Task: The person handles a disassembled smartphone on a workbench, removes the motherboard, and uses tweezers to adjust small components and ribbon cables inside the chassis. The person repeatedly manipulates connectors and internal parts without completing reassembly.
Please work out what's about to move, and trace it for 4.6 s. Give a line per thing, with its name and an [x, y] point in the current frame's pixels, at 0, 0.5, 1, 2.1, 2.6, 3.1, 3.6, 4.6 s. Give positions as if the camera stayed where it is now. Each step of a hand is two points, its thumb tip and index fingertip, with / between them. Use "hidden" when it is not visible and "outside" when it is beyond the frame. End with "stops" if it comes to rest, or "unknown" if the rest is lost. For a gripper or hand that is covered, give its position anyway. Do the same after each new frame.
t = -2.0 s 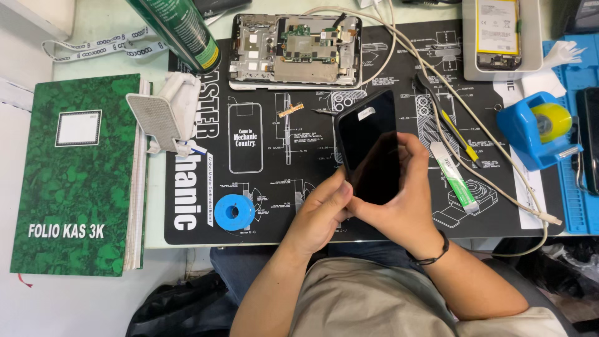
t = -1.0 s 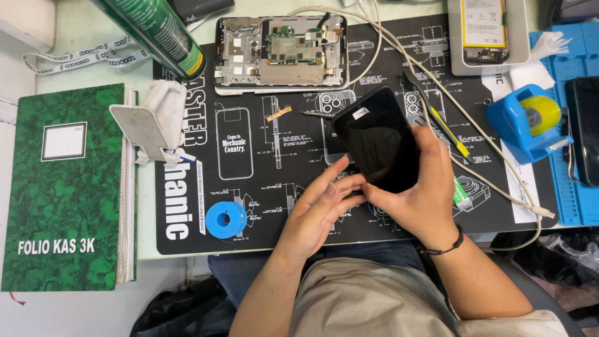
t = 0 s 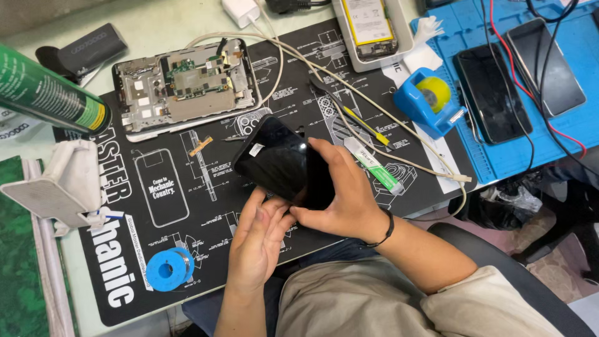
left hand: [259, 209]/[270, 179] [259, 213]/[274, 181] [264, 213]/[277, 181] [287, 218]/[291, 185] [289, 222]/[293, 189] [287, 222]/[290, 186] [286, 220]/[285, 180] [306, 235]/[284, 178]
right hand: [297, 209]/[314, 139] [296, 209]/[317, 140] [297, 216]/[314, 147] [299, 225]/[303, 152] [297, 226]/[305, 149] [296, 227]/[305, 152] [288, 224]/[306, 155] [294, 215]/[316, 143]

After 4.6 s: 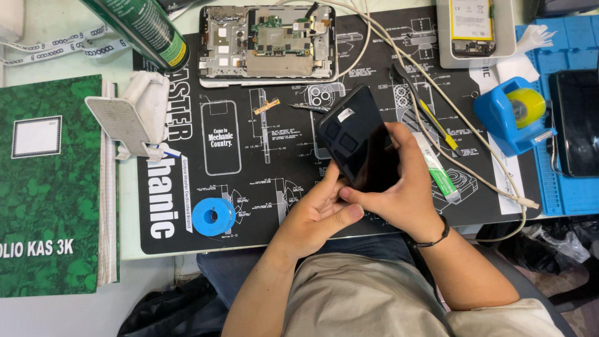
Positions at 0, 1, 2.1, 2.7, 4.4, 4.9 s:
black smartphone with white sticker: [359, 140] [340, 147] [428, 25] [431, 10] stops
left hand: [356, 213]/[344, 155] [340, 190]/[326, 134] [340, 195]/[346, 160] [334, 194]/[328, 207] [318, 184]/[315, 197] [326, 188]/[323, 200]
right hand: [346, 192]/[389, 125] [367, 182]/[376, 133] [435, 92]/[464, 25] [424, 78]/[433, 67] outside unknown

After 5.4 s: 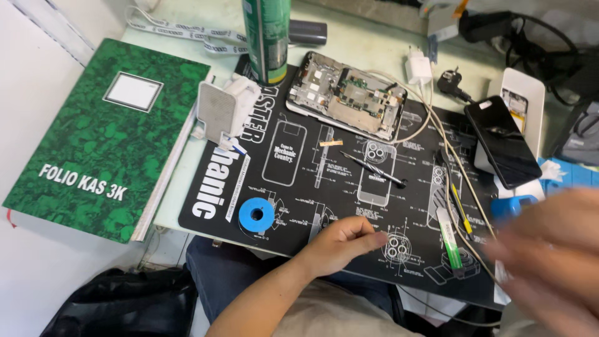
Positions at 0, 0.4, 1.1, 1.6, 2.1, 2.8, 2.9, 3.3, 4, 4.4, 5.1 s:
opened device chassis: [346, 96] [346, 96] [346, 96] [340, 84] [338, 83] [339, 82] [343, 81] [352, 74] [362, 202] [364, 203] [372, 208]
green motherboard: [361, 95] [361, 95] [361, 95] [361, 95] [361, 95] [347, 90] [351, 88] [363, 72] [373, 208] [372, 207] [383, 215]
small precision screwdriver: [373, 169] [365, 156] [463, 148] hidden hidden hidden hidden [468, 172] stops
white back cover: [337, 124] [337, 124] [337, 124] [337, 124] [337, 124] [329, 113] [331, 114] [345, 100] stops
left hand: [382, 240]/[372, 249] [379, 234]/[369, 242] [380, 234]/[369, 242] [379, 230]/[368, 240] [380, 228]/[369, 240] [377, 230]/[366, 241] [376, 230]/[366, 241] [376, 232]/[366, 243] [393, 313]/[374, 300] [327, 223]/[312, 226] [324, 224]/[314, 205]
right hand: [488, 263]/[475, 236] [383, 167]/[379, 152] [447, 155]/[462, 141] [346, 129]/[338, 39] [345, 127]/[334, 41] [340, 126]/[332, 39] [341, 124]/[332, 37] [346, 106]/[357, 21] [365, 239]/[342, 157] [363, 240]/[360, 155] [432, 194]/[423, 174]

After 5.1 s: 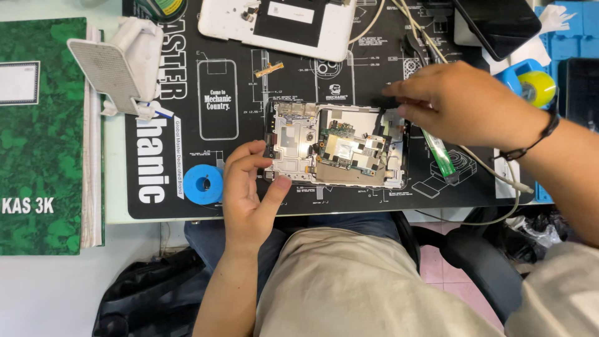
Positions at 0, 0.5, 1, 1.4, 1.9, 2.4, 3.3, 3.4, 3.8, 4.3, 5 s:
opened device chassis: [337, 146] [339, 142] [341, 139] [335, 142] [339, 141] [342, 141] stops
green motherboard: [352, 149] [348, 146] [367, 131] [369, 111] [360, 119] [373, 106] [279, 162] [277, 164] [287, 167] [294, 162] [301, 163]
left hand: [286, 179]/[268, 161] [295, 172]/[276, 160] [297, 170]/[278, 160] [275, 154]/[262, 149] [278, 134]/[257, 124] [276, 136]/[265, 130] [269, 184]/[265, 176] [266, 183]/[261, 176] [279, 184]/[276, 177] [284, 183]/[284, 174] [306, 206]/[276, 170]
right hand: [401, 112]/[387, 90] [372, 172]/[367, 127] [379, 163]/[384, 104] [369, 148]/[391, 100] [358, 153]/[379, 107] [378, 138]/[414, 67] [398, 154]/[399, 114] [398, 150]/[399, 116] [372, 156]/[368, 127] [321, 153]/[311, 121] [324, 138]/[312, 128]

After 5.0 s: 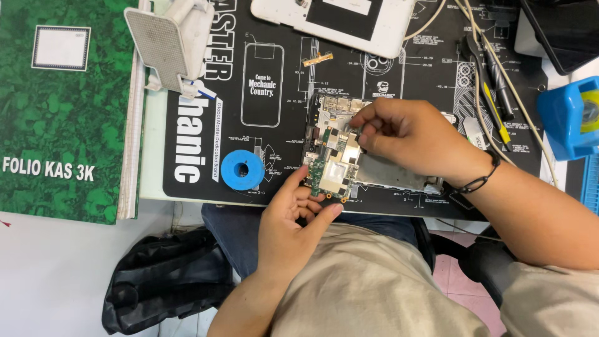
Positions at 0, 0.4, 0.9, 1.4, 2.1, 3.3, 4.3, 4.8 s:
green motherboard: [333, 163] [342, 147] [360, 144] [351, 144] [332, 144] [331, 142] [335, 142] [335, 139]
left hand: [337, 209]/[309, 167] [343, 186]/[322, 152] [340, 182]/[323, 150] [318, 137]/[301, 108] [308, 132]/[301, 110] [312, 135]/[311, 117] [316, 135]/[315, 127] [317, 136]/[316, 129]
right hand: [365, 141]/[353, 129] [362, 175]/[361, 111] [378, 189]/[387, 101] [361, 182]/[372, 100] [341, 183]/[342, 114] [346, 157]/[345, 121] [359, 179]/[359, 159] [356, 177]/[356, 155]

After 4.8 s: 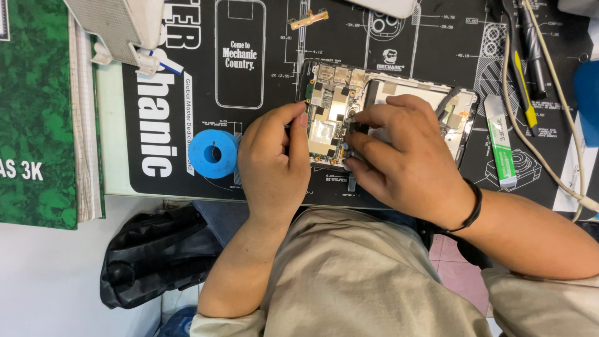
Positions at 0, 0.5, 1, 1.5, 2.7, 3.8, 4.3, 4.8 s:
opened device chassis: [387, 119] [391, 119] [385, 120] [404, 123] [408, 121] [401, 125] [395, 125] [394, 123]
green motherboard: [326, 120] [328, 120] [319, 119] [338, 116] [333, 126] stops
left hand: [302, 117]/[301, 107] [302, 116]/[301, 108] [325, 132]/[307, 109] [335, 130]/[316, 108] [322, 123]/[301, 101] [340, 130]/[310, 98] stops
right hand: [351, 166]/[351, 141] [354, 161]/[361, 141] [369, 141]/[371, 126] outside [454, 185]/[486, 134] outside unknown

